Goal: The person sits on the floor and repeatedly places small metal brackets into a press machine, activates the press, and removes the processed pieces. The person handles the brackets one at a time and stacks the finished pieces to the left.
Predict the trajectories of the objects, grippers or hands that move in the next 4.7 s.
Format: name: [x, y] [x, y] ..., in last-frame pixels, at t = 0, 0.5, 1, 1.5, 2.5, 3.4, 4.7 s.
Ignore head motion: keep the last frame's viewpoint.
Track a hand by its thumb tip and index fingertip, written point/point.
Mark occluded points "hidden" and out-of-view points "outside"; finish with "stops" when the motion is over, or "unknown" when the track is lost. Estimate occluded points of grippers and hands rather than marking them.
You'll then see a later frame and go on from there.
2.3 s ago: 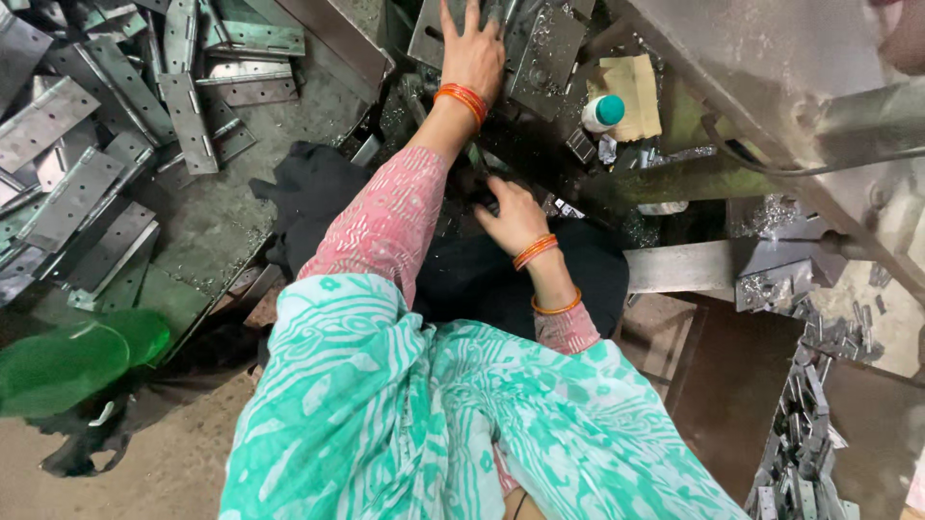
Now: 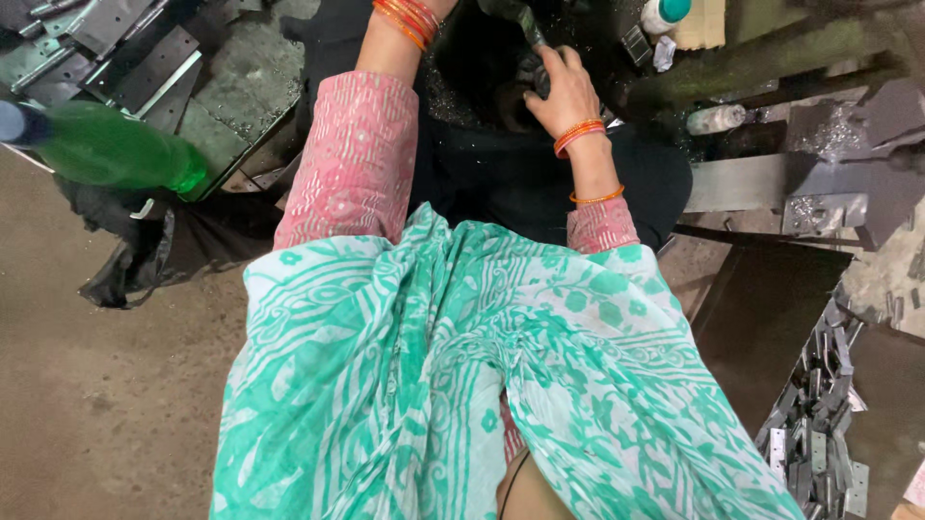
bent metal lever handle: [529, 32] [526, 20] [524, 17] [525, 17] [523, 40] [528, 42] [520, 63]
right hand: [526, 94]/[537, 42] [522, 86]/[534, 27] [520, 80]/[535, 19] [520, 75]/[531, 23] [505, 100]/[520, 70] outside [506, 122]/[516, 85]

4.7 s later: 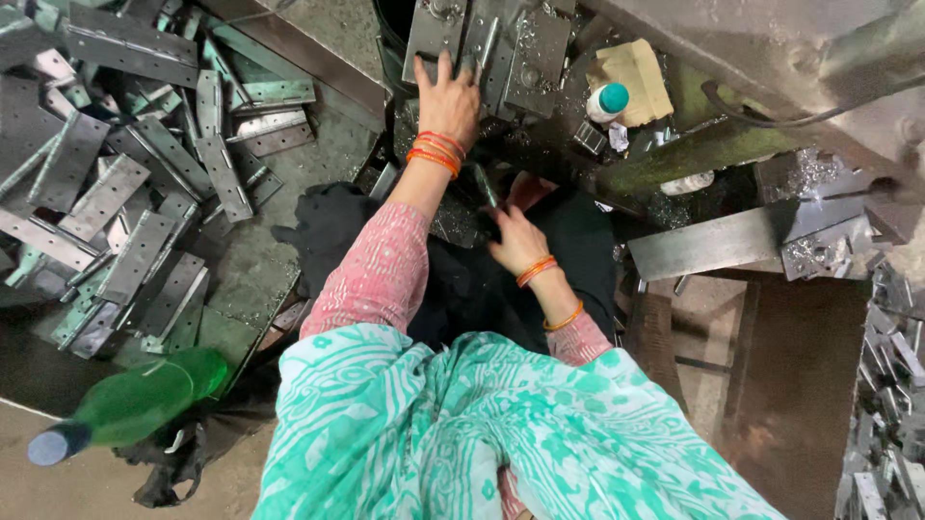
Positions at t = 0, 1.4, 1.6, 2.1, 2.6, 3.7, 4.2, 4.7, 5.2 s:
bent metal lever handle: [484, 185] [484, 188] [486, 174] [485, 196] [473, 147] [476, 152] [468, 152] [474, 166] [473, 173]
steel hinge with holes: [487, 61] [491, 40] [488, 39] [488, 42] hidden [244, 203] stops
steel hinge with holes: [224, 178] [224, 178] [224, 178] [224, 178] [224, 178] [224, 178] [224, 185] [485, 68] [474, 56]
left hand: [471, 97]/[471, 79] [487, 79]/[479, 61] [486, 59]/[479, 41] [496, 52]/[487, 33] [277, 148]/[265, 132] [292, 208]/[285, 176] [253, 167]/[229, 148] [471, 127]/[462, 91] [459, 109]/[453, 91]
right hand: [485, 239]/[485, 204] [483, 243]/[482, 209] [499, 227]/[500, 199] [482, 245]/[500, 192] [499, 190]/[510, 154] [490, 197]/[497, 162] [478, 198]/[486, 166] [482, 214]/[488, 172] [478, 224]/[486, 174]

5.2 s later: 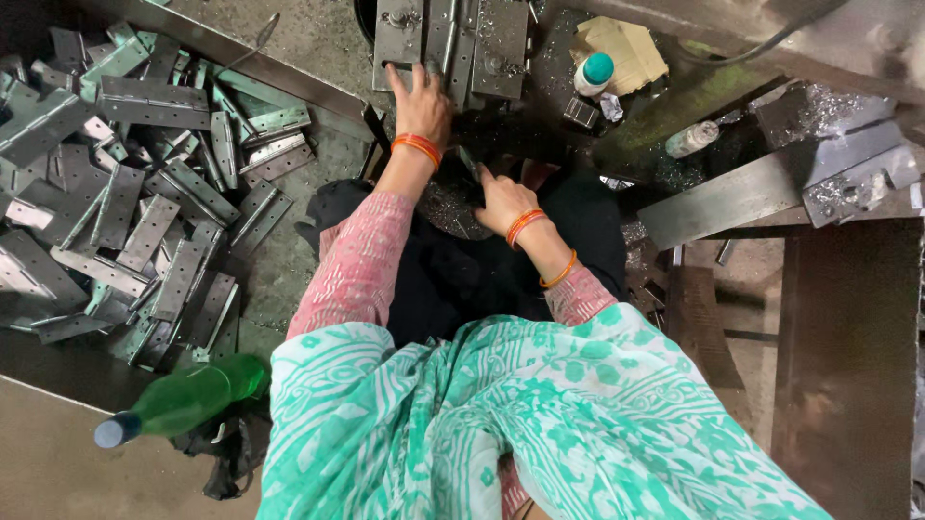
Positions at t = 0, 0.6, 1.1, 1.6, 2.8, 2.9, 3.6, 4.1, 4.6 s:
bent metal lever handle: [468, 163] [473, 188] [477, 174] [478, 171] [481, 193] [480, 186] [475, 162] stops
steel hinge with holes: [449, 51] [449, 49] [456, 40] [456, 43] [456, 33] [456, 31] [451, 74] [444, 63] [472, 72]
left hand: [446, 104]/[439, 88] [451, 93]/[444, 83] [450, 68]/[445, 61] [452, 62]/[450, 51] unknown
right hand: [480, 212]/[481, 162] [475, 239]/[486, 185] [483, 224]/[491, 174] [490, 215]/[499, 174] [481, 237]/[490, 187] [482, 234]/[493, 183] [488, 201]/[494, 158] [485, 167]/[496, 125] [511, 81]/[525, 64]

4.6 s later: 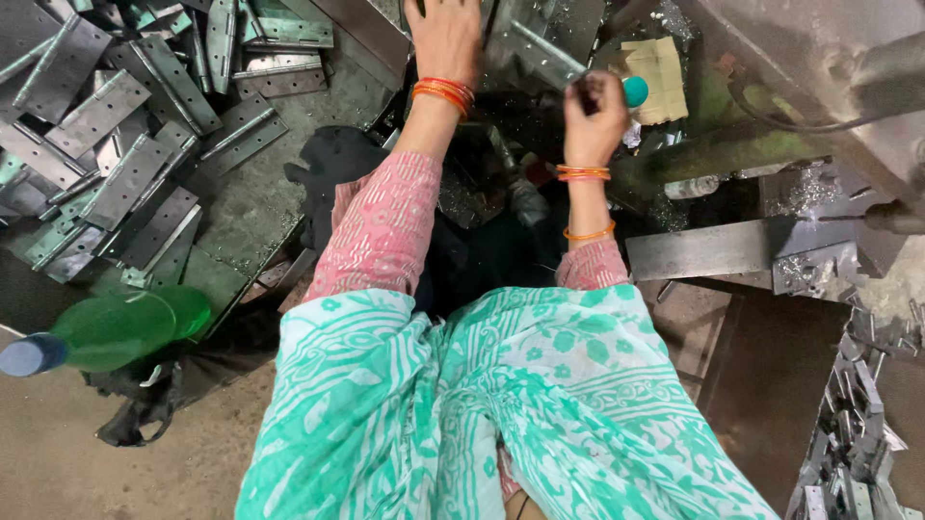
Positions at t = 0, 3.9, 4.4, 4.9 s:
bent metal lever handle: [503, 153] [493, 174] [490, 125] [490, 127]
steel hinge with holes: [541, 55] hidden hidden [263, 100]
right hand: [563, 77]/[583, 65] [484, 225]/[487, 197] [505, 175]/[512, 152] [505, 178]/[509, 155]

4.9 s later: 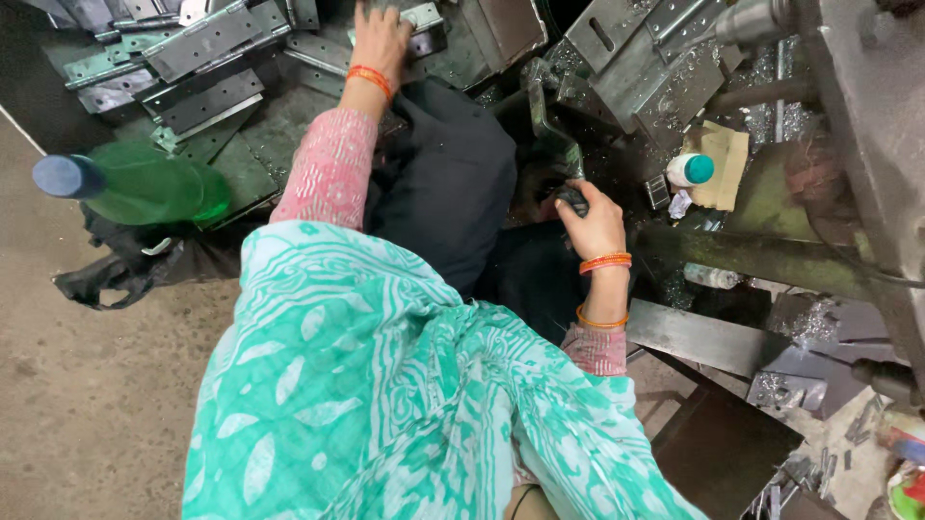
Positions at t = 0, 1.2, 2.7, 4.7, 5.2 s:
bent metal lever handle: [567, 147] [561, 148] [544, 188] [557, 174] [545, 186]
steel hinge with holes: [415, 29] [480, 88] stops
steel hinge with holes: hidden [416, 3] [621, 64] [644, 57] [645, 53]
left hand: [406, 33]/[415, 7] [440, 17]/outside [596, 112]/[610, 71] [638, 58]/[636, 46] unknown
right hand: [559, 200]/[570, 181] [542, 197]/[554, 177] [510, 229]/[526, 199] [542, 216]/[558, 192] [513, 233]/[530, 202]

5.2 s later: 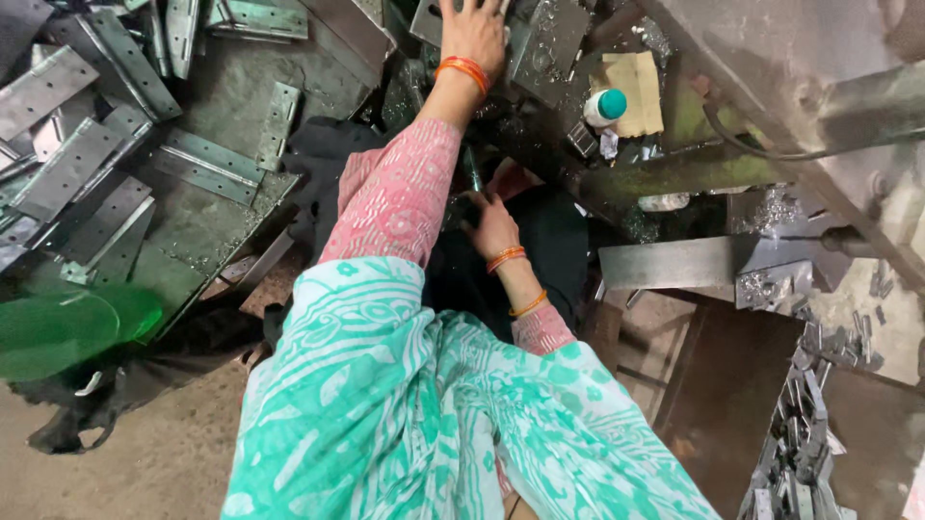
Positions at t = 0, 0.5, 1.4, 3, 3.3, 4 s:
bent metal lever handle: [471, 170] [470, 167] [475, 148] [480, 157] [480, 157] [468, 173]
steel hinge with holes: [511, 10] [511, 6] [503, 11] [552, 62] [493, 52] [498, 35]
right hand: [459, 227]/[463, 191] [458, 219]/[464, 182] [469, 196]/[477, 164] [561, 86]/[579, 72] [503, 99]/[510, 64] [459, 220]/[465, 184]

